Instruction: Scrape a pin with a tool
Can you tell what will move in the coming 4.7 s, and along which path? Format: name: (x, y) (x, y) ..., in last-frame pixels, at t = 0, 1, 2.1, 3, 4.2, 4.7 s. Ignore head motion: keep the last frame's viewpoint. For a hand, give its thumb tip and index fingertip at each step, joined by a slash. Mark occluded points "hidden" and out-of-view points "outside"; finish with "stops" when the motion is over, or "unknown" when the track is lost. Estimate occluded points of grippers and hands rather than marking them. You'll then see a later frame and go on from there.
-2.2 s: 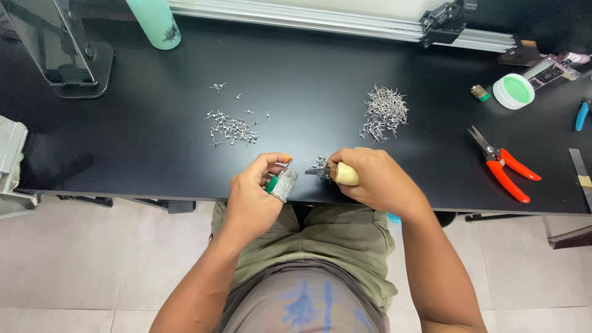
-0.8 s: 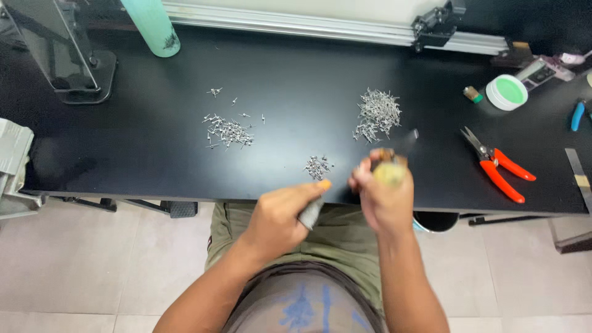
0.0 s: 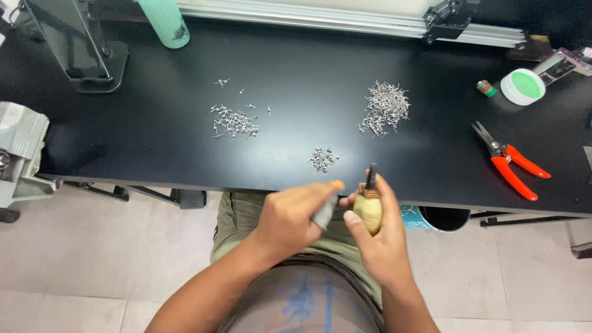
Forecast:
scraper with yellow handle: (368, 205) (345, 229) stops
left hand: (324, 203)/(339, 186) (308, 202)/(327, 187) (289, 200)/(322, 186) (306, 203)/(323, 189) (297, 216)/(324, 191) (292, 216)/(320, 195)
right hand: (349, 215)/(370, 176) (334, 236)/(337, 205) stops

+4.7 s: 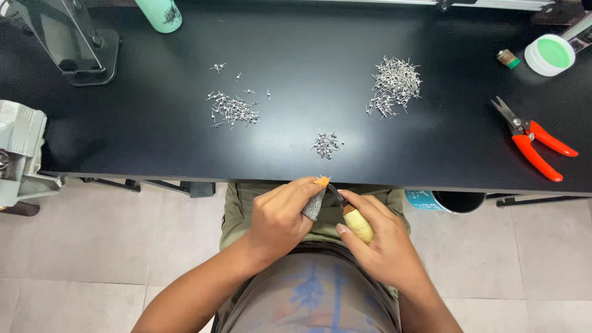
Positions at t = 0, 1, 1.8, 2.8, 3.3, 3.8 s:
scraper with yellow handle: (353, 217) (350, 219) (375, 249) (367, 195) (361, 206) (375, 252)
small metal pin: (324, 178) (322, 186) (316, 268) (332, 156) (332, 170) (320, 269)
left hand: (294, 206)/(322, 183) (317, 192)/(317, 187) (306, 270)/(293, 271) (332, 160)/(331, 166) (325, 177)/(327, 170) (308, 267)/(302, 270)
right hand: (341, 226)/(340, 193) (350, 220)/(345, 190) (370, 251)/(352, 245) (359, 205)/(349, 167) (360, 209)/(355, 174) (378, 262)/(352, 248)

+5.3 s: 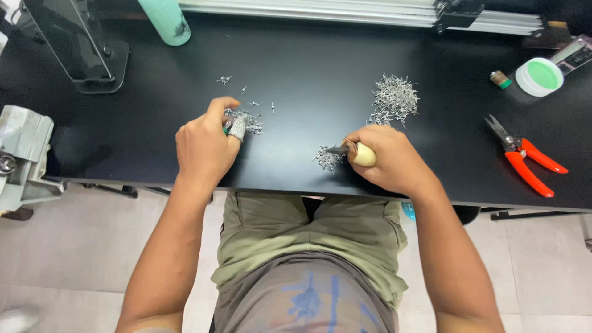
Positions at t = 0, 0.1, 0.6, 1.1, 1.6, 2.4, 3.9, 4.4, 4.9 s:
scraper with yellow handle: (357, 153) (351, 150) (408, 142) (390, 203) (351, 229) (349, 226) (352, 234) (349, 235) (388, 175)
green-handled pin holder tool: (228, 126) (226, 126) (291, 193) (296, 197) (301, 200) hidden (304, 202) (302, 201) (255, 157)
small metal pin: hidden hidden hidden hidden (327, 183) (333, 181) (337, 193) (335, 194) (278, 144)
left hand: (224, 125)/(234, 108) (225, 126)/(233, 103) (307, 185)/(316, 168) (332, 207)/(349, 206) (324, 198)/(331, 182) (298, 202)/(328, 180) (315, 207)/(336, 195) (326, 205)/(337, 204) (256, 160)/(273, 145)
right hand: (351, 161)/(346, 146) (348, 159)/(345, 144) (365, 148)/(392, 128) (353, 206)/(370, 189) (334, 237)/(341, 202) (337, 234)/(339, 200) (340, 244)/(344, 208) (336, 242)/(339, 208) (356, 191)/(382, 145)

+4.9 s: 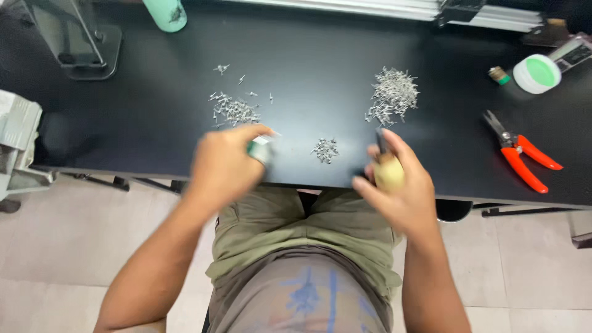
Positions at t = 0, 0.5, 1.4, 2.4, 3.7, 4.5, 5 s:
scraper with yellow handle: (388, 168) (341, 134) (376, 146) (394, 198) (347, 229) stops
green-handled pin holder tool: (253, 147) (251, 157) (279, 190) hidden hidden hidden (300, 194)
left hand: (254, 151)/(271, 136) (264, 160)/(274, 138) (295, 191)/(304, 173) (340, 211)/(356, 203) (296, 205)/(326, 181) (309, 199)/(330, 185) (320, 198)/(332, 189)
right hand: (354, 184)/(382, 138) (338, 147)/(338, 132) (368, 163)/(364, 144) (356, 203)/(374, 188) (334, 235)/(339, 202) (337, 235)/(343, 203) (335, 238)/(337, 205)

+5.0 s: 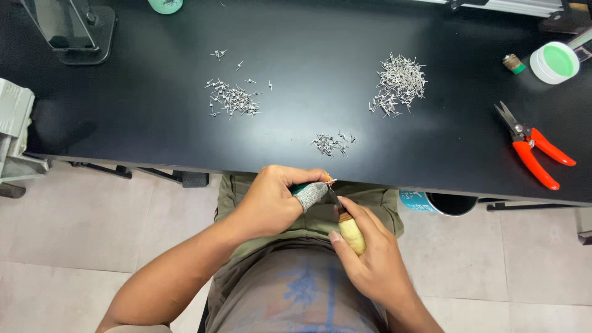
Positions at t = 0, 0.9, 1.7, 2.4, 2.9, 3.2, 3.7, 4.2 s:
scraper with yellow handle: (349, 227) (382, 133) (401, 178) (349, 221) (345, 221) (345, 219) (345, 218) (347, 222)
green-handled pin holder tool: (299, 188) (221, 123) (259, 157) (294, 188) (295, 193) hidden hidden hidden
small metal pin: (333, 180) (245, 111) hidden hidden hidden hidden hidden hidden
left hand: (320, 192)/(333, 183) (219, 130)/(239, 104) (331, 193)/(348, 187) (316, 185)/(326, 170) (319, 194)/(331, 176) (290, 188)/(322, 170) (289, 195)/(321, 172) (288, 197)/(323, 176)
right hand: (335, 233)/(338, 199) (363, 146)/(369, 124) (359, 184)/(378, 161) (334, 228)/(339, 192) stops

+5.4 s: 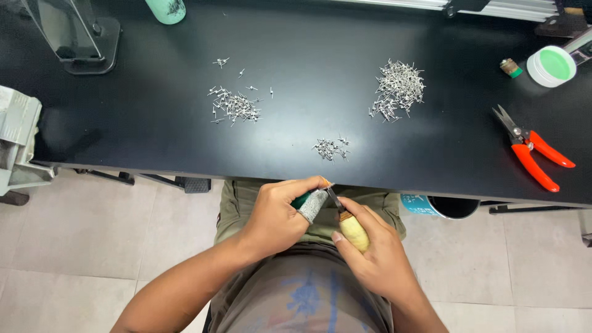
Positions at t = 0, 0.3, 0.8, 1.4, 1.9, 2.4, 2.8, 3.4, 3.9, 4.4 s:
scraper with yellow handle: (351, 225) (353, 224) (348, 225) (355, 225) (350, 227) (359, 234) stops
green-handled pin holder tool: (301, 200) (301, 200) (302, 201) (303, 202) (303, 198) (303, 214) (294, 204) (298, 206) hidden hidden
left hand: (303, 205)/(328, 186) (290, 208)/(323, 187) (295, 213)/(326, 191) (319, 198)/(319, 179) (322, 187)/(326, 185) (302, 207)/(324, 202) (321, 202)/(329, 194) (324, 205)/(331, 201) (296, 220)/(322, 202) (294, 223)/(321, 208)
right hand: (337, 235)/(337, 200) (338, 236)/(339, 201) (336, 230)/(343, 196) (339, 235)/(339, 202) (340, 236)/(344, 200) (345, 245)/(347, 209) (341, 244)/(343, 208) (338, 243)/(339, 209) (342, 245)/(342, 209) (341, 248)/(340, 212)

